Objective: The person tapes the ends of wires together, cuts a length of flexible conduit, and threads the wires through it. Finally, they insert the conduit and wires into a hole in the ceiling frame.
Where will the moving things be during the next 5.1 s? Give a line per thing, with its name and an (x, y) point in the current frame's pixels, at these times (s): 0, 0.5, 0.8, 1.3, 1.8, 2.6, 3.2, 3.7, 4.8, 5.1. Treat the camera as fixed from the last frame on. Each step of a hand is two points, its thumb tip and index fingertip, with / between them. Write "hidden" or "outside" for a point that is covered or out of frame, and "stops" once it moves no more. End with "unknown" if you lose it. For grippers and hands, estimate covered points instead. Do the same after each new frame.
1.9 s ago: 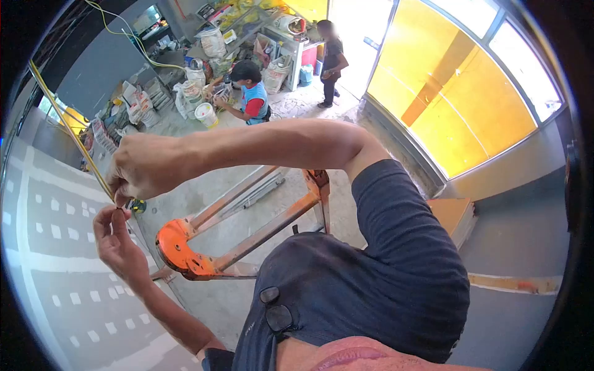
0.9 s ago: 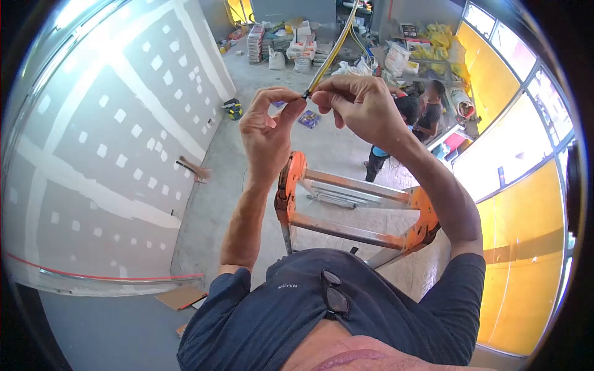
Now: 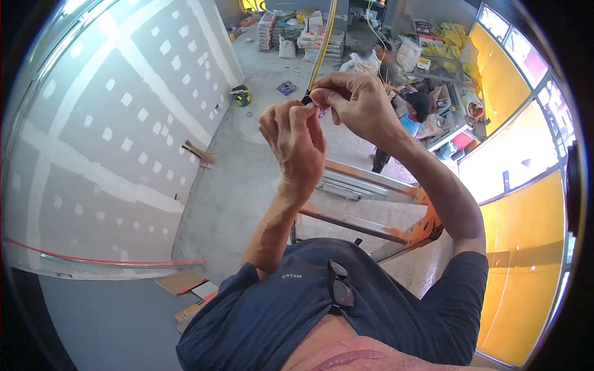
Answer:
yellow and white wire bundle: (316, 68) (336, 58) (336, 57) (339, 58) (337, 59) (330, 49) (335, 49) (333, 50) (346, 43) (347, 44)
strip of black tape: (306, 99) (320, 88) (319, 83) (312, 88) (313, 96) (322, 89) (322, 85) (310, 74) (329, 77) (328, 70)
left hand: (318, 115)/(313, 110) (324, 102)/(313, 90) (328, 91)/(319, 93) (313, 89)/(301, 83) (299, 84)/(320, 97) (337, 141)/(332, 129) (314, 72)/(329, 102) (304, 71)/(302, 75) (328, 76)/(335, 88) (326, 78)/(322, 78)
right hand: (322, 92)/(317, 91) (337, 83)/(329, 83) (334, 81)/(330, 80) (328, 78)/(328, 78) (331, 81)/(327, 81) (325, 68)/(323, 70) (331, 73)/(325, 73) (324, 65)/(328, 69) (337, 67)/(335, 68) (336, 64)/(336, 66)

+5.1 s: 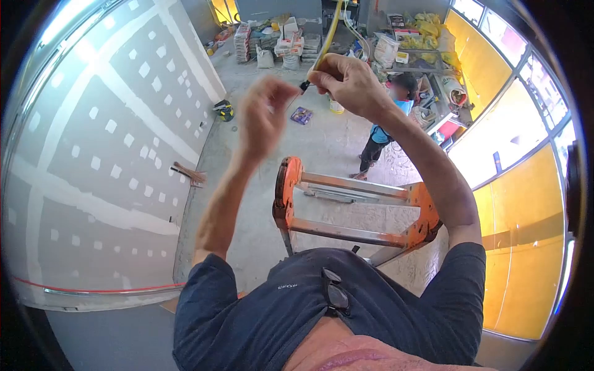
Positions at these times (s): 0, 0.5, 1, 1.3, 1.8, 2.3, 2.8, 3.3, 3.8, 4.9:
yellow and white wire bundle: (321, 56) (312, 65) (308, 67) (309, 65) (290, 63) (297, 46) (285, 36) (294, 43) (302, 49) (348, 32)
strip of black tape: (304, 86) (303, 104) (306, 122) (298, 118) (277, 95) (284, 121) (282, 103) (288, 96) (295, 88) (307, 94)
roll of black electrical tape: hidden hidden hidden hidden hidden hidden hidden (406, 249) hidden (360, 50)
left hand: (302, 96)/(298, 96) (303, 122)/(298, 123) (324, 175)/(309, 168) (286, 87)/(289, 94) (281, 70)/(289, 82) (286, 77)/(290, 91) (279, 71)/(280, 86) (278, 77)/(279, 86) (298, 61)/(305, 68) (305, 94)/(300, 72)
right hand: (312, 79)/(312, 81) (308, 87)/(309, 88) (300, 91)/(302, 97) (299, 92)/(296, 92) (334, 109)/(332, 91) (415, 101)/(408, 94) (410, 229)/(404, 230) (418, 253)/(414, 248) (436, 235)/(432, 229) (323, 50)/(330, 54)

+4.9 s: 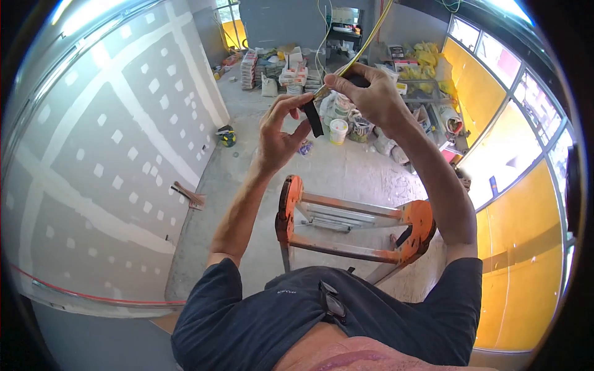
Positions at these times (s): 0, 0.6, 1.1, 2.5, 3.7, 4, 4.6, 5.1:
yellow and white wire bundle: (348, 66) (348, 77) (337, 78) (328, 76) (321, 87) (322, 84) (327, 84) (326, 82)
strip of black tape: (313, 118) (305, 108) (300, 107) hidden (302, 117) (304, 114) (305, 108) hidden
roll of black electrical tape: (357, 82) (353, 93) (345, 91) (325, 106) (323, 113) (326, 111) stops
left hand: (311, 117)/(308, 99) (297, 103)/(307, 101) (293, 105)/(292, 97) (305, 110)/(301, 106) (298, 113)/(293, 109) (310, 127)/(300, 115) (294, 110)/(292, 105) (311, 113)/(301, 104)
right hand: (327, 81)/(333, 84) (328, 94)/(324, 91) (320, 93)/(319, 90) (305, 99)/(306, 96) (303, 106)/(300, 104) (306, 101)/(302, 101) (314, 100)/(311, 98) (311, 98)/(308, 98)

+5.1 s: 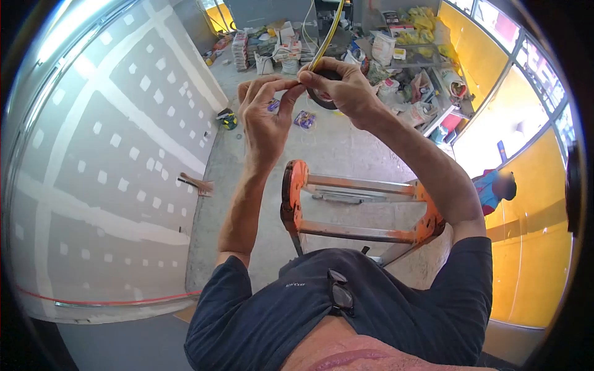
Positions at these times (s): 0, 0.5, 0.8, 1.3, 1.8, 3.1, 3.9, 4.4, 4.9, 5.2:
yellow and white wire bundle: (319, 54) (318, 67) (326, 60) (331, 57) (335, 51) hidden hidden hidden hidden hidden
roll of black electrical tape: (326, 88) (327, 88) (328, 86) (328, 77) (333, 76) (450, 162) (458, 169) (464, 179) stops
left hand: (304, 92)/(291, 83) (293, 90)/(293, 88) (296, 88)/(294, 84) (300, 87)/(294, 84) (302, 87)/(295, 83) (164, 107)/(166, 115) (45, 96)/(39, 112) (145, 105)/(142, 103) unknown
right hand: (302, 75)/(299, 75) (303, 85)/(299, 81) (302, 83)/(300, 78) (304, 81)/(304, 78) (309, 77)/(309, 76) (455, 137)/(447, 129) (445, 162)/(445, 152) (458, 165)/(456, 159) stops

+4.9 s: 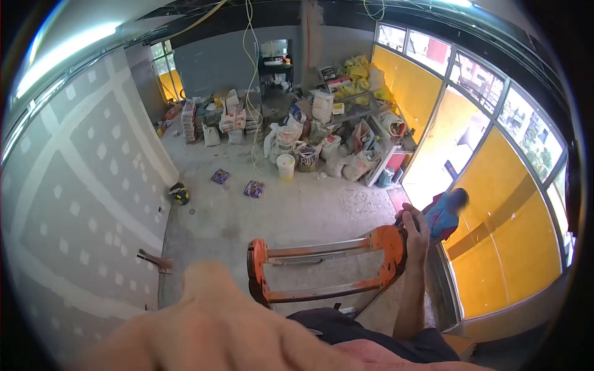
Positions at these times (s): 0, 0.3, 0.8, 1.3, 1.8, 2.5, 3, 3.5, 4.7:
yellow and white wire bundle: (193, 25) (193, 25) (193, 25) (193, 25) (193, 25) (193, 25) (193, 25) (193, 25) (228, 130)
right hand: (407, 210)/(404, 204) (406, 211)/(404, 205) (403, 293)/(399, 297) (417, 288)/(412, 292) (464, 262)/(457, 263) (438, 266)/(429, 267) (417, 285)/(408, 286) (368, 336)/(363, 338) (341, 328)/(343, 329)

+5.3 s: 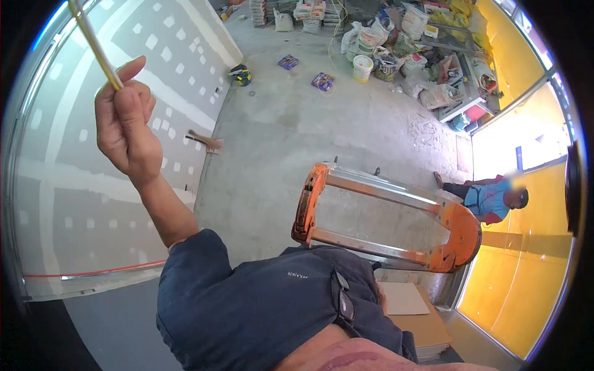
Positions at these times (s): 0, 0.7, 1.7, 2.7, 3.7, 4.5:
left hand: (127, 90)/(132, 56) (266, 55)/(247, 41) (288, 249)/(289, 251) (279, 266)/(277, 263) (242, 273)/(240, 270) (177, 184)/(217, 162)
right hand: (366, 272)/(364, 272) (372, 274)/(369, 273) (375, 275)/(369, 274) (377, 290)/(373, 287) (363, 294)/(360, 294) (508, 283)/(506, 261)

